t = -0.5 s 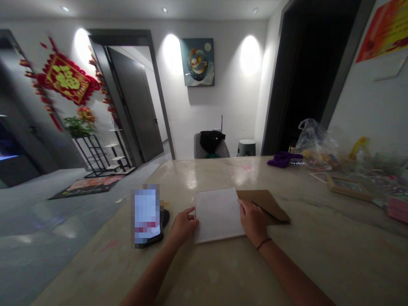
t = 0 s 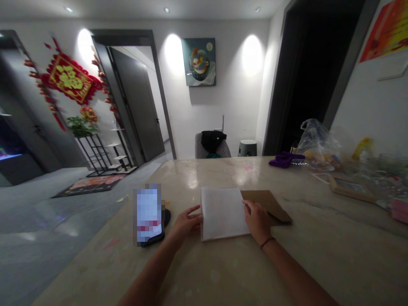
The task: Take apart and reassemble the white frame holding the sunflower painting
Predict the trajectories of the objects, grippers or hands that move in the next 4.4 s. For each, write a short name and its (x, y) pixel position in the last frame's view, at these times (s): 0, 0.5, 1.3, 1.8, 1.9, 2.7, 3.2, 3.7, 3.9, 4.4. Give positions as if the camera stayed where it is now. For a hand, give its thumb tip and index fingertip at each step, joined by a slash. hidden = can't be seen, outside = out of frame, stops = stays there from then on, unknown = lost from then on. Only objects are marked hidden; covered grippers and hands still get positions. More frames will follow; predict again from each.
sunflower painting sheet: (224, 212) (224, 211) (217, 219) (213, 207) (212, 204) (226, 190) (221, 196) (219, 203) (224, 207) (216, 218)
white square picture frame: (224, 213) (224, 213) (218, 219) stops
left hand: (205, 216)/(200, 207) (204, 213)/(204, 208) (198, 214)/(196, 216) (194, 206)/(194, 208) (195, 204)/(194, 206) (208, 210)/(211, 212) (204, 208)/(204, 212) (197, 206)/(200, 210) (196, 206)/(198, 209) (197, 217)/(195, 214)
right hand: (247, 206)/(242, 202) (247, 207)/(242, 204) (236, 211)/(232, 208) (220, 233)/(218, 214) (229, 223)/(220, 212) (239, 204)/(235, 199) (231, 207)/(229, 204) (239, 202)/(239, 201) (243, 201)/(242, 202) (236, 213)/(233, 205)

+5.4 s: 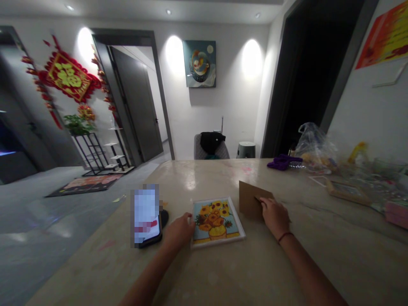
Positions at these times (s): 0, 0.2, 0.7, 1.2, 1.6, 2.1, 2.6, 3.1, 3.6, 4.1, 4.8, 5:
brown cardboard frame backing with stand: (258, 202) (238, 206) (219, 217) (219, 219) (218, 219) (219, 220) (220, 219) (219, 211) (218, 200) (218, 200) (230, 196) (230, 192)
white square picture frame: (216, 223) (216, 223) (216, 223) (216, 223) (216, 223) (216, 223) (218, 220) (219, 212) (217, 201) (217, 201) (231, 197) (232, 194)
left hand: (194, 220)/(192, 217) (195, 219)/(194, 216) (199, 220)/(199, 221) (200, 220)/(198, 220) (203, 220)/(202, 211) (207, 221)/(202, 211) (206, 245)/(200, 217) (201, 236)/(201, 219) (195, 215)/(197, 203) (189, 221)/(192, 198) (214, 224)/(217, 228) (211, 217)/(215, 217)
right hand: (264, 204)/(259, 199) (249, 206)/(243, 201) (226, 218)/(220, 213) (226, 217)/(223, 210) (223, 225)/(229, 206) (224, 223)/(229, 207) (238, 239)/(237, 213) (239, 230)/(237, 211) (239, 212)/(241, 193) (254, 217)/(245, 194) (236, 203)/(239, 201) (238, 203)/(239, 202)

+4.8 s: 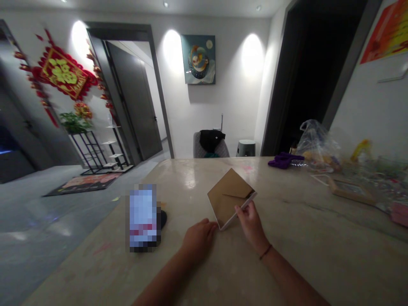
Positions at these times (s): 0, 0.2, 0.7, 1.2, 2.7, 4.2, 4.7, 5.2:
brown cardboard frame backing with stand: (230, 196) (231, 193) hidden hidden hidden (212, 196) (221, 199) (220, 216)
white square picture frame: (231, 198) (233, 195) (213, 206) (217, 204) (216, 201) (211, 197) (221, 200) (220, 217)
left hand: (214, 226)/(217, 229) (210, 219)/(214, 219) (202, 213)/(194, 206) (190, 204)/(195, 220) (198, 221)/(192, 207) (215, 219)/(212, 211) (197, 206)/(201, 206) (203, 223)/(199, 232)
right hand: (236, 204)/(240, 202) (239, 204)/(239, 202) (225, 227)/(221, 215) (243, 201)/(242, 219) (235, 215)/(235, 207) (228, 213)/(226, 212) (240, 206)/(239, 198) (239, 211)/(237, 204)

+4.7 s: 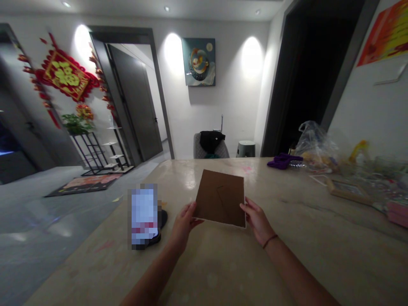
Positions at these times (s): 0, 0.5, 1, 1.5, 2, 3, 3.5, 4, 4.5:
brown cardboard frame backing with stand: (221, 198) (220, 215) (220, 215) (217, 212) (219, 211) (213, 212) (209, 213) (204, 209) (211, 208)
sunflower painting sheet: hidden hidden hidden hidden hidden hidden (235, 214) (235, 210) (227, 211)
white square picture frame: (221, 199) (220, 216) (219, 217) (217, 215) (218, 214) (216, 215) (220, 215) (226, 212) (214, 221)
left hand: (198, 205)/(201, 205) (203, 222)/(199, 231) (201, 219)/(201, 220) (202, 218)/(200, 211) (202, 215)/(200, 207) (193, 207)/(193, 213) (188, 208)/(192, 212) (183, 209)/(187, 211) (190, 204)/(190, 208)
right hand: (239, 205)/(239, 197) (238, 210)/(237, 203) (228, 217)/(230, 208) (227, 215)/(229, 205) (229, 214)/(231, 205) (239, 206)/(242, 200) (240, 210)/(238, 202) (247, 205)/(243, 201) (232, 207)/(231, 203)

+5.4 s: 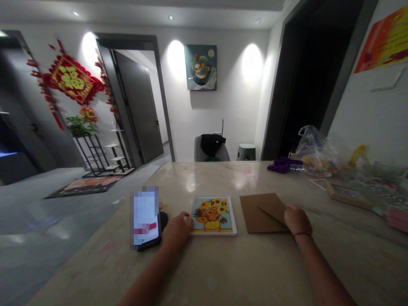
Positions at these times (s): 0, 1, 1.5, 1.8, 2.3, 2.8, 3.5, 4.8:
sunflower painting sheet: (212, 215) (214, 211) (218, 215) (215, 213) (209, 214) (208, 211) (208, 213) (194, 200)
left hand: (190, 219)/(189, 217) (196, 215)/(193, 211) (204, 221)/(197, 215) (202, 215)/(195, 214) (194, 215)/(192, 214) (194, 213)/(196, 218) (192, 212)/(193, 219) (179, 203)/(185, 205)
right hand: (288, 212)/(283, 207) (242, 217)/(235, 207) (244, 216)/(238, 208) (242, 217)/(236, 209) (235, 221)/(229, 220) (234, 219)/(230, 221) (234, 219)/(230, 218) (228, 221)/(226, 213)

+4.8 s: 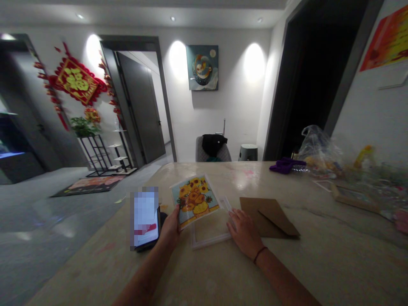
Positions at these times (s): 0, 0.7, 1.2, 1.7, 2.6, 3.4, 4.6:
sunflower painting sheet: (195, 201) (201, 211) (211, 207) (237, 204) (237, 200) (228, 202) (228, 187)
left hand: (179, 203)/(186, 205) (193, 212)/(194, 211) (198, 213)/(201, 210) (195, 220)/(190, 212) (196, 219)/(194, 211) (193, 208)/(198, 213) (211, 217)/(212, 212)
right hand: (229, 223)/(227, 214) (219, 236)/(218, 223) (231, 213)/(234, 207) (250, 210)/(250, 209) (250, 210)/(250, 207) (243, 208)/(241, 206) (239, 207)/(237, 210)

